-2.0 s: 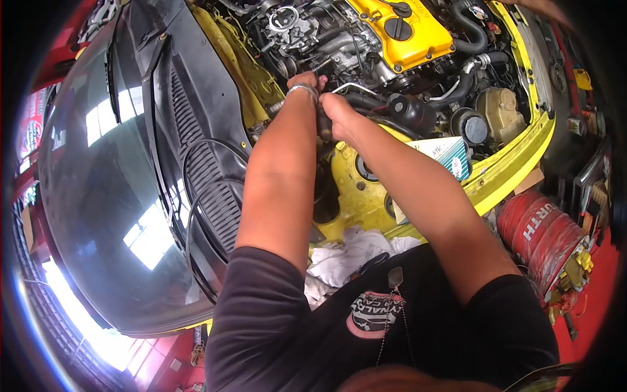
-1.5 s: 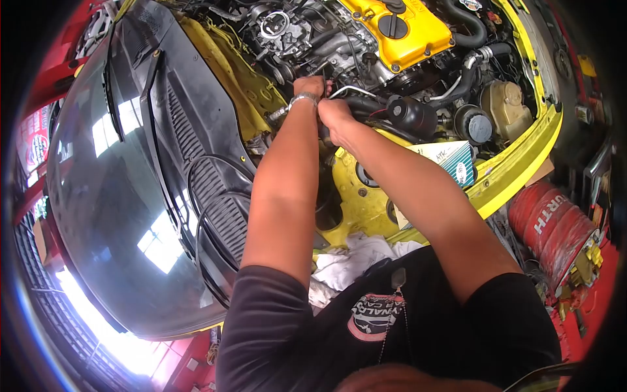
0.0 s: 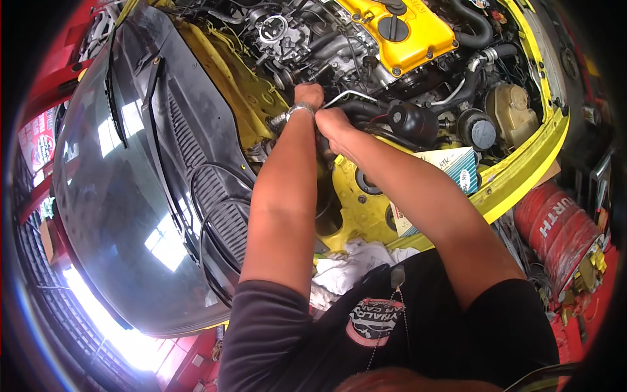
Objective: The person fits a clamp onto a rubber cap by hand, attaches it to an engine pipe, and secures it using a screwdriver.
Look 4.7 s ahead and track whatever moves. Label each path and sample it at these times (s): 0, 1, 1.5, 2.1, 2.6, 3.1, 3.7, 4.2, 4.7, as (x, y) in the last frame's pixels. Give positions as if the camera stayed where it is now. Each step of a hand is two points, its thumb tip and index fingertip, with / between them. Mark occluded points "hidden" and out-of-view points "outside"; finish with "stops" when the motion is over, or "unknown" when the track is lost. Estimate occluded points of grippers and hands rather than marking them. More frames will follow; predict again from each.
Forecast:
long screwdriver with black and yellow handle: (320, 132) (321, 133) (321, 134) (321, 133) (322, 129) (322, 130) (333, 116) (422, 104) (427, 93)
left hand: (319, 85)/(322, 89) (317, 87)/(318, 85) (316, 86)/(318, 86) (307, 80)/(310, 81) (323, 81)/(331, 79) (306, 85)/(303, 86) (304, 82)/(308, 85) (304, 76)/(309, 80) (301, 74)/(307, 79)
right hand: (316, 115)/(311, 117) (315, 114)/(310, 118) (318, 115)/(313, 117) (313, 118)/(310, 118) (316, 112)/(311, 113) (316, 115)/(307, 118) (323, 107)/(317, 112) (424, 108)/(410, 110) (428, 98)/(417, 100)

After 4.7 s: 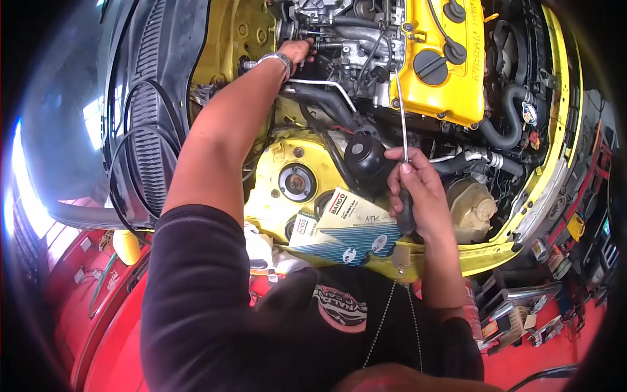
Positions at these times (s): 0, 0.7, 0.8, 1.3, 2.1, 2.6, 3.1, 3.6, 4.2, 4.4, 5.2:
long screwdriver with black and yellow handle: (406, 157) (410, 153) (410, 154) (406, 137) (332, 65) (312, 52) (280, 65) (298, 51) (278, 45) (278, 39) (392, 133)
left hand: (312, 34)/(314, 42) (315, 35)/(318, 43) (314, 34)/(316, 42) (320, 38)/(316, 33) (321, 41)/(317, 35) (321, 38)/(319, 34) (320, 42)/(321, 36) (326, 40)/(323, 39) (327, 37)/(319, 41) (322, 37)/(318, 43) (335, 40)/(329, 38)
right hand: (403, 162)/(391, 153) (406, 162)/(396, 151) (407, 163)/(397, 152) (403, 161)/(405, 137) (352, 80)/(354, 66) (321, 54)/(326, 45) (283, 61)/(298, 66) (312, 58)/(316, 50) (284, 36)/(288, 33) (280, 29)/(283, 27) (275, 46)/(284, 46)

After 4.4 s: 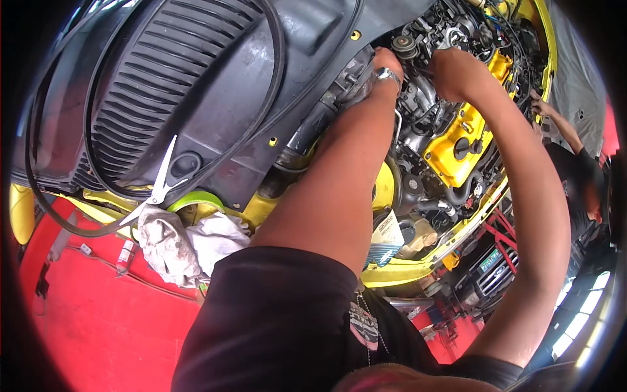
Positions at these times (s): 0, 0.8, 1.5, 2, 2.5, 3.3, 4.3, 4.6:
long screwdriver with black and yellow handle: (427, 68) (462, 196) (463, 276) (344, 309) (399, 292) (483, 257) hidden hidden
left hand: (398, 63)/(385, 62) (393, 67)/(385, 60) (395, 62)/(388, 54) (399, 72)/(392, 61) (457, 286)/(466, 281) (479, 262)/(478, 261) (424, 270)/(425, 271) (419, 271)/(421, 272)
right hand: (445, 72)/(438, 65) (430, 75)/(430, 80) (455, 290)/(467, 281) (342, 313)/(338, 311) (395, 297)/(396, 294) (468, 279)/(468, 276) (468, 163)/(469, 162) (470, 165)/(472, 163)

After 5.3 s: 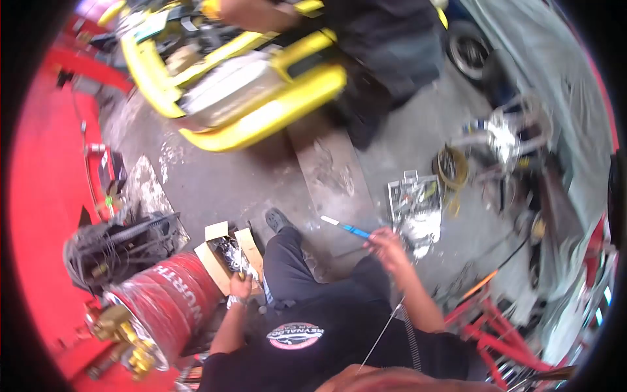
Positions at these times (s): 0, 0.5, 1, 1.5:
slim blue-handled tool: (351, 229) (242, 172) (155, 123) (109, 96)
right hand: (372, 235)/(376, 230) (188, 187)/(191, 182) (130, 148)/(131, 148) (111, 91)/(111, 93)

